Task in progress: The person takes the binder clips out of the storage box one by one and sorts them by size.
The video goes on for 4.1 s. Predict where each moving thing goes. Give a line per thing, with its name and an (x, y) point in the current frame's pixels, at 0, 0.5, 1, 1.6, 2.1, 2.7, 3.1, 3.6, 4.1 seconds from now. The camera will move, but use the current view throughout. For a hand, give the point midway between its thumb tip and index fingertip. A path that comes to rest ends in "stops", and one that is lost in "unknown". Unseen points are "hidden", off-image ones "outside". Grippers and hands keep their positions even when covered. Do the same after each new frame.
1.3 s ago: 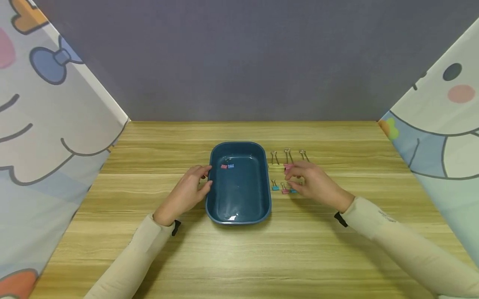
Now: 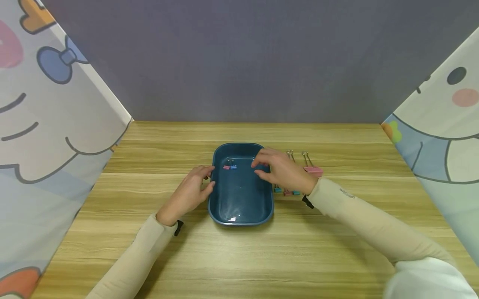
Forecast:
small blue binder clip: (234, 167) (234, 167) (234, 167) (234, 167) (232, 167) (236, 171) (237, 168) (248, 165) (262, 166)
right hand: (253, 173) (237, 168) (227, 164) (230, 169) (232, 171) (235, 174) (236, 171) (248, 168) (263, 170)

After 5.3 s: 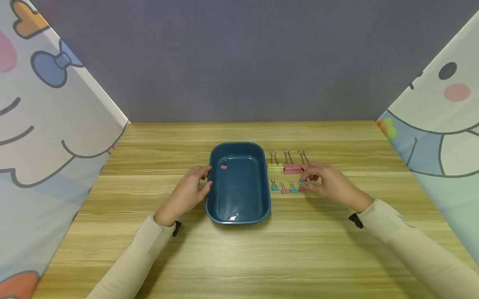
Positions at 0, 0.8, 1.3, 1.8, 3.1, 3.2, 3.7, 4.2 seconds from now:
small blue binder clip: (302, 180) (313, 189) (311, 190) (310, 190) hidden hidden hidden hidden
right hand: (307, 185) (318, 193) (316, 194) (310, 189) (251, 173) (248, 173) (236, 172) unknown

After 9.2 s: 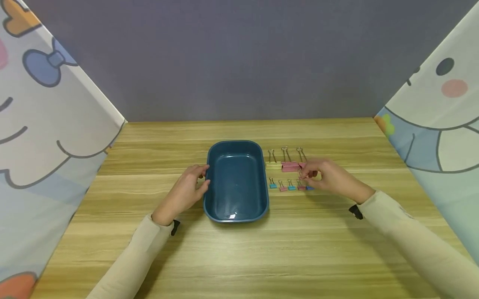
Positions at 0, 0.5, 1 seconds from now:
small pink binder clip: (302, 178) (317, 187) hidden
right hand: (307, 183) (321, 190) unknown

